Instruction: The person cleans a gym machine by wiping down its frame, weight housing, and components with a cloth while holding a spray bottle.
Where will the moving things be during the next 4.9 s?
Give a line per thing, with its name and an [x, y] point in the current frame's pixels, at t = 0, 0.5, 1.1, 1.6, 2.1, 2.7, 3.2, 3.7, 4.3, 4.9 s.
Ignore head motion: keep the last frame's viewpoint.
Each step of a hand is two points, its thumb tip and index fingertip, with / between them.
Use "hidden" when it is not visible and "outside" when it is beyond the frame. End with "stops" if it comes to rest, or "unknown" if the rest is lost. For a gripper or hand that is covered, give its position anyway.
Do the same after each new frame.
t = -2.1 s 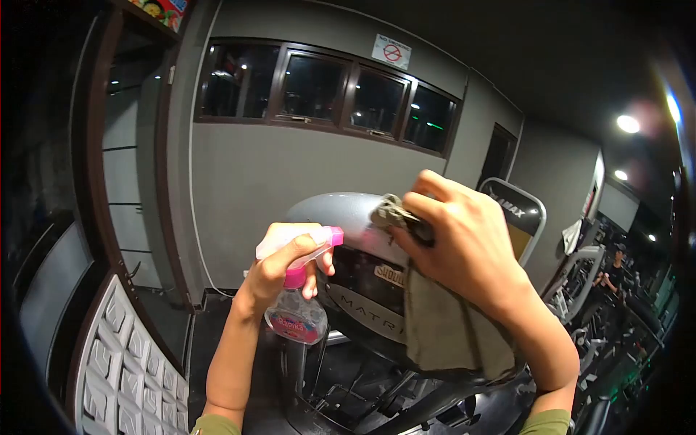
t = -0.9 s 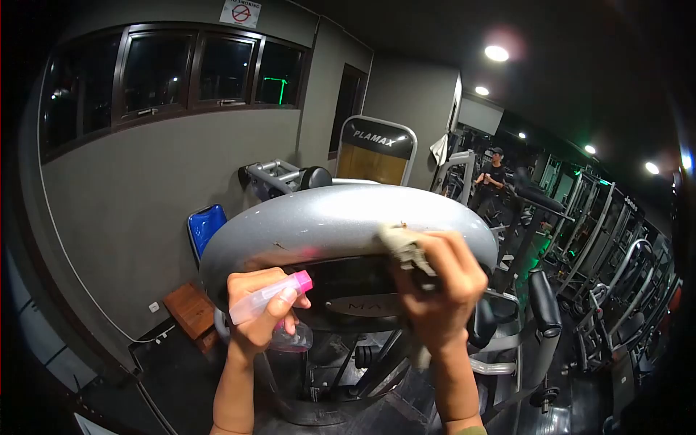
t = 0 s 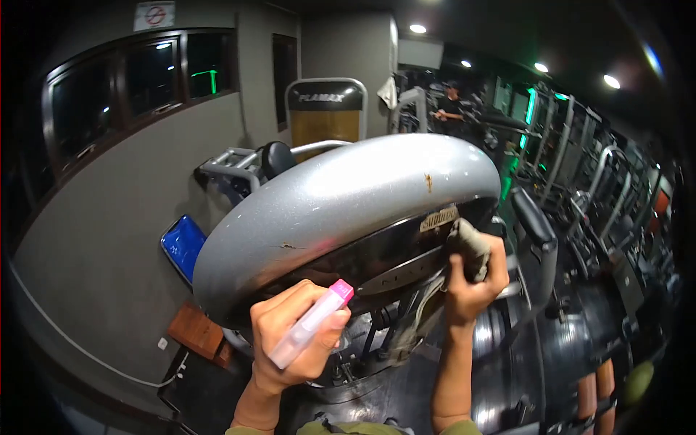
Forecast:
clear spray bottle with pink nozzle: [310, 326] [320, 339] [324, 346] [319, 348] [322, 352] [297, 364] [276, 368] [258, 362] [223, 333] [210, 326]
olive green cloth: [451, 266] [443, 286] [441, 293] [424, 300] [417, 305] [401, 318] [401, 315] [407, 298] [315, 281] [318, 259]
left hand: [345, 309]/[338, 308] [351, 327]/[343, 325] [348, 336]/[339, 330] [341, 337]/[335, 327] [345, 340]/[337, 337] [303, 347]/[307, 344] [285, 357]/[284, 351] [261, 342]/[272, 339] [212, 282]/[235, 285] [203, 258]/[231, 278]
right hand: [450, 249]/[465, 235] [449, 263]/[462, 252] [435, 271]/[451, 261] [421, 286]/[437, 276] [415, 290]/[432, 282] [397, 306]/[413, 294] [401, 295]/[428, 280] [400, 281]/[411, 253] [333, 273]/[320, 237] [324, 231]/[306, 194]

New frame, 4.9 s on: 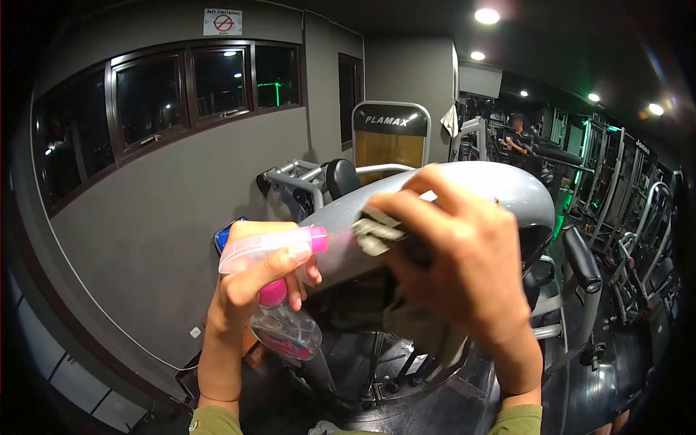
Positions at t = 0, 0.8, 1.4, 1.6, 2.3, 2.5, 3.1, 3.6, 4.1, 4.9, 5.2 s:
clear spray bottle with pink nozzle: [281, 310] [236, 309] [240, 314] [242, 318] [266, 353] [268, 349] [266, 348] [260, 347] stops
olive green cloth: [397, 261] [419, 263] [353, 310] [310, 326] [377, 345] [364, 344] [376, 354] [346, 357] [349, 344] [336, 317] [305, 297]
left hand: [291, 244]/[308, 270] [246, 277]/[272, 300] [248, 291]/[273, 311] [248, 293]/[273, 311] [276, 336]/[294, 340] [274, 335]/[293, 337] [270, 337]/[288, 342] [262, 335]/[282, 342] [258, 330]/[281, 340] stops
right hand: [404, 237]/[395, 201] [441, 225]/[443, 191] [366, 290]/[362, 272] [337, 308]/[326, 292] [413, 321]/[430, 309] [372, 333]/[377, 324] [421, 332]/[435, 328] [374, 338]/[384, 331] [364, 331]/[371, 323] [336, 299]/[337, 279] [320, 280]/[318, 248]

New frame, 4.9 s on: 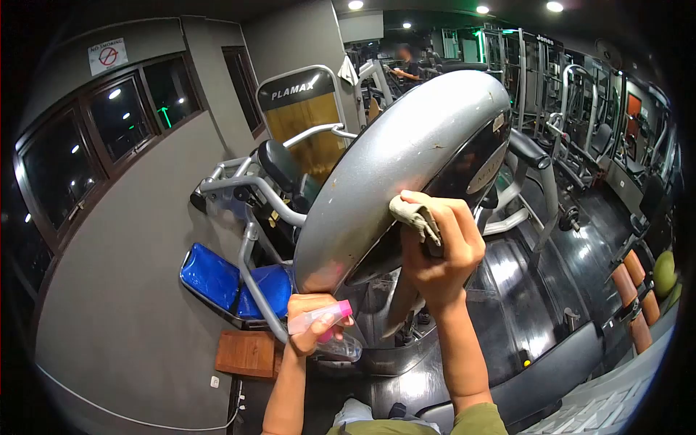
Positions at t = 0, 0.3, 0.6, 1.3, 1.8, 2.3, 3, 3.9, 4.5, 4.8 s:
clear spray bottle with pink nozzle: [329, 337] [326, 339] [306, 344] [287, 355] [296, 355] [299, 347] [291, 353] [272, 337] [268, 342] [273, 346]
olive green cloth: [413, 239] [381, 235] [305, 284] [381, 278] [365, 301] [391, 305] [321, 294] [320, 287] [322, 318] [348, 320]
left hand: [328, 315]/[344, 316] [325, 317]/[341, 316] [300, 323]/[319, 319] [273, 333]/[297, 333] [281, 332]/[302, 336] [285, 324]/[304, 320] [276, 328]/[298, 327] [259, 312]/[284, 316] [251, 313]/[274, 318] [256, 320]/[278, 323]
right hand: [397, 228]/[402, 200] [381, 213]/[378, 175] [329, 267]/[325, 257] [375, 269]/[375, 248] [367, 290]/[362, 285] [372, 301]/[378, 289] [339, 299]/[313, 281] [328, 297]/[307, 262] [315, 311]/[316, 309] [342, 310]/[355, 300]

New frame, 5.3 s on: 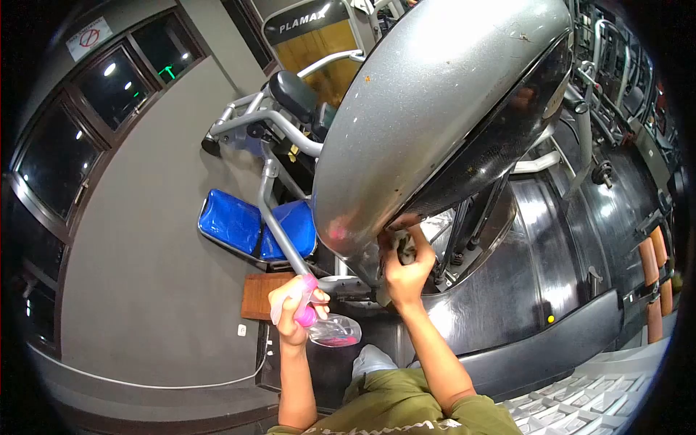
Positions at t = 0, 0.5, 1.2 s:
clear spray bottle with pink nozzle: [319, 323] [319, 330] [310, 334]
olive green cloth: [398, 256] [383, 270] [361, 273]
left hand: [291, 290]/[319, 287] [291, 299]/[316, 297] [283, 303]/[310, 301]
right hand: [383, 239]/[391, 229] [372, 262]/[375, 243] [353, 278]/[343, 258]

